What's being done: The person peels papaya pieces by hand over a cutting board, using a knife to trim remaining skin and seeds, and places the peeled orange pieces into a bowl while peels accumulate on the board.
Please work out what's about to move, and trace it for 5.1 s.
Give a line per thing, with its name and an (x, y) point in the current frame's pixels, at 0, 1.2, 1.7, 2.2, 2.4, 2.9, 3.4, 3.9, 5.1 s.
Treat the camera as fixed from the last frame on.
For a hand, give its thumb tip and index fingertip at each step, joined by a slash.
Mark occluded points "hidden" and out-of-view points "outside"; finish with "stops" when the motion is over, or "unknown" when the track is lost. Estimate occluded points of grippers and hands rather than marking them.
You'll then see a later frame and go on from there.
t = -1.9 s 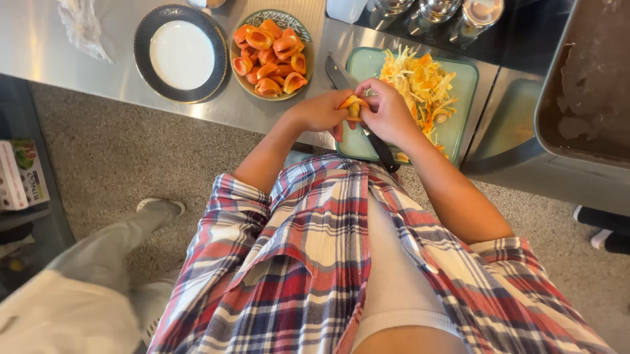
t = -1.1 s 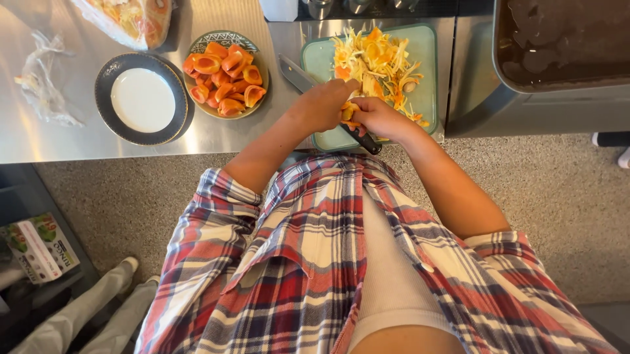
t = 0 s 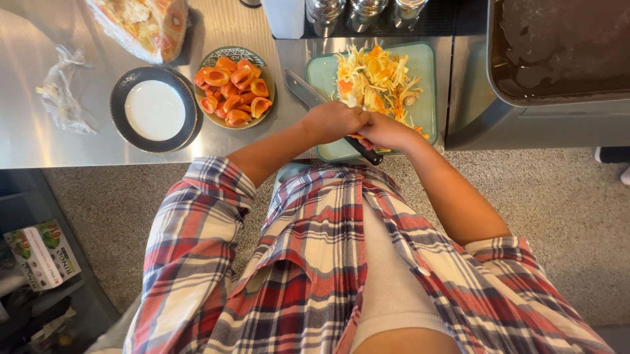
orange fruit pod: (358, 138) (285, 119) (284, 111) (278, 106) (272, 104) (258, 104) (267, 21) stops
fibrous yellow fruit chunk: (356, 83) (356, 83) (356, 83) (356, 83) (356, 83) (356, 83) (356, 83) (356, 83) (370, 65)
small pale fruit seed: hidden (242, 94) hidden hidden hidden (201, 98) (212, 118) hidden hidden
left hand: (355, 128)/(363, 120) (247, 96)/(241, 86) (226, 103)/(224, 91) (231, 113)/(230, 103) (237, 112)/(234, 103) (197, 100)/(202, 88) (218, 116)/(219, 111) (312, 135)/(321, 106) (357, 66)/(350, 63)
right hand: (353, 130)/(358, 139) (301, 119)/(294, 123) (300, 111)/(295, 109) (295, 109)/(291, 98) (291, 107)/(288, 97) (278, 107)/(278, 97) (253, 112)/(251, 97) (316, 125)/(309, 119) (377, 83)/(391, 61)

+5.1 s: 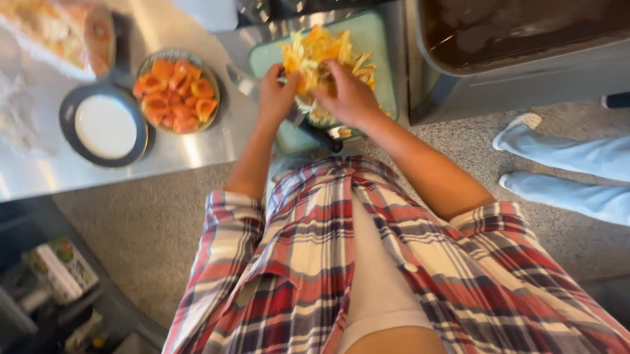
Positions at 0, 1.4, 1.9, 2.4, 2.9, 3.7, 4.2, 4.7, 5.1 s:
orange fruit pod: hidden (285, 60) (314, 57) (325, 48) (325, 58) (326, 55) (328, 58) stops
fibrous yellow fruit chunk: (307, 71) (294, 49) (321, 44) (324, 35) (323, 47) (324, 41) (327, 40) (329, 39) (331, 35)
left hand: (296, 73)/(290, 69) (279, 44)/(280, 46) (317, 72)/(316, 48) (326, 67)/outside (327, 73)/(322, 42) (326, 77)/(313, 38) (336, 74)/(316, 45) (346, 83)/(321, 43) (350, 74)/(322, 47)
right hand: (311, 93)/(324, 64) (315, 74)/(321, 38) (333, 63)/(339, 43) (337, 68)/(346, 28) (342, 76)/(342, 35) (336, 76)/(342, 27) (333, 83)/(350, 29) (335, 85)/(351, 33) (338, 80)/(355, 28)

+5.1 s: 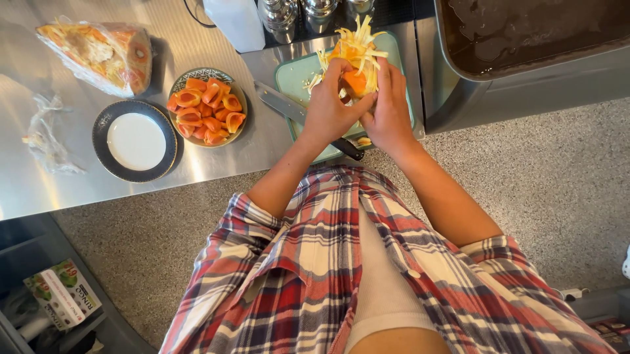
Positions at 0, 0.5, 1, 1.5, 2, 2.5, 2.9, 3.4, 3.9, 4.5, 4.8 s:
orange fruit pod: (354, 82) (356, 80) (354, 78) (362, 72) (367, 64) (368, 61) (365, 51) (343, 56) (343, 65) (350, 68) (355, 59)
fibrous yellow fruit chunk: (356, 62) (362, 61) (362, 58) (364, 51) (367, 48) (367, 45) (359, 40) (341, 59) (339, 45) (343, 40) (343, 52)
left hand: (375, 97)/(349, 72) (376, 91)/(349, 68) (374, 88)/(347, 68) (375, 90)/(364, 53) (361, 89)/(357, 50) (363, 84)/(356, 49) (353, 78)/(333, 54) (322, 49)/(351, 46) (327, 53)/(354, 49) (331, 44)/(358, 46) (332, 44)/(359, 43)
right hand: (362, 103)/(381, 55) (364, 96)/(384, 55) (367, 92)/(380, 53) (370, 85)/(384, 43) (381, 77)/(387, 44) (381, 72)/(386, 42) (379, 64)/(374, 32) (354, 72)/(351, 42) (338, 81)/(331, 56) (340, 67)/(342, 56) (347, 61)/(349, 46)

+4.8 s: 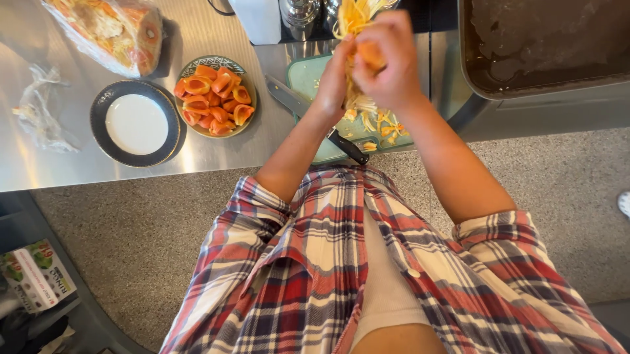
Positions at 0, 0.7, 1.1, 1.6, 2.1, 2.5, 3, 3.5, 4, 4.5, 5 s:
black-handled knife: (324, 129) (324, 129) (324, 129) (324, 129) (324, 129) (324, 129) (327, 127) (320, 112) (304, 102) (314, 104) (316, 109)
orange fruit pod: (370, 54) (385, 64) (407, 72) (432, 91) (391, 104) (364, 99) (271, 110) (245, 116) (287, 97) (302, 98) (295, 95)
fibrous yellow fruit chunk: (354, 47) (354, 67) (363, 73) (332, 76) (325, 85) (306, 82) stops
left hand: (345, 38)/(371, 40) (338, 49)/(356, 55) (337, 53)/(365, 62) (305, 57)/(323, 59) (305, 74)/(286, 60) (345, 98)/(352, 88) (251, 98)/(274, 88) (217, 113)/(245, 109) (253, 84)/(294, 81) (266, 85)/(318, 86) (262, 70)/(309, 82)
right hand: (361, 56)/(366, 41) (373, 72)/(384, 54) (410, 71)/(413, 62) (435, 100)/(432, 84) (392, 111)/(385, 93) (360, 110)/(374, 90) (342, 151)/(340, 119) (344, 139)/(344, 127) (319, 129)/(323, 115) (325, 129)/(328, 113) (330, 137)/(334, 125)

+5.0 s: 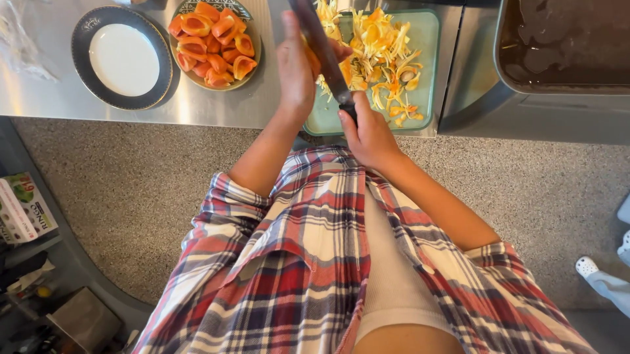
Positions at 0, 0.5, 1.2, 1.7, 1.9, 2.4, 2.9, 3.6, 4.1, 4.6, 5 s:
black-handled knife: (335, 79) (372, 96) (252, 115) stops
orange fruit pod: (313, 59) (253, 66) (338, 92) (351, 101) (354, 106) (356, 108) (357, 108) (349, 102) (327, 107) (334, 111) (335, 119)
small pale fruit seed: hidden hidden hidden hidden hidden hidden hidden (345, 107) (326, 111) hidden hidden
left hand: (282, 22)/(331, 47) (257, 57)/(255, 41) (335, 108)/(344, 56) (350, 117)/(364, 68) (350, 120)/(369, 71) (350, 123)/(372, 74) (357, 119)/(372, 91) (341, 114)/(360, 88) (323, 117)/(335, 89) (329, 110)/(337, 102) (329, 111)/(332, 109)
right hand: (341, 113)/(349, 101) (373, 109)/(379, 98) (346, 109)/(344, 81) (355, 113)/(350, 95) (359, 118)/(353, 98) (354, 125)/(352, 103) (357, 124)/(359, 111) (354, 112)/(349, 109) (330, 109)/(330, 120) (333, 115)/(333, 123) (338, 120)/(336, 129)

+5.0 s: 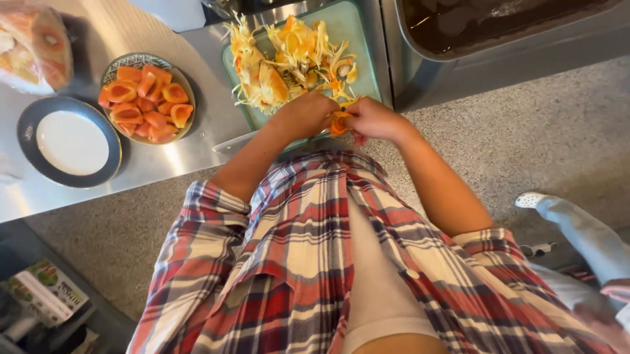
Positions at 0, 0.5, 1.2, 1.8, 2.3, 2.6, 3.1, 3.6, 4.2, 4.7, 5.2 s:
orange fruit pod: (340, 122) (344, 108) (366, 108) (351, 98) (213, 124) (179, 124) (167, 116) stops
fibrous yellow fruit chunk: (256, 72) (256, 72) (256, 72) (256, 72) (256, 72) (256, 72) (256, 72) (256, 72) (276, 74) (266, 80) (268, 73)
left hand: (332, 115)/(333, 113) (325, 91)/(322, 90) (333, 98)/(346, 65) (343, 97)/(334, 76) (212, 134)/(205, 122) (177, 135)/(163, 122) (156, 141)/(138, 119) (279, 115)/(277, 96) (264, 99)/(272, 88) (261, 84)/(239, 62) (270, 82)/(229, 67)
right hand: (343, 122)/(343, 131) (348, 109)/(348, 117) (368, 108)/(365, 111) (353, 100)/(350, 94) (228, 133)/(222, 117) (194, 129)/(186, 112) (207, 134)/(200, 114) (360, 92)/(362, 86) (281, 104)/(292, 66) (285, 95)/(291, 68) (293, 83)/(299, 61)

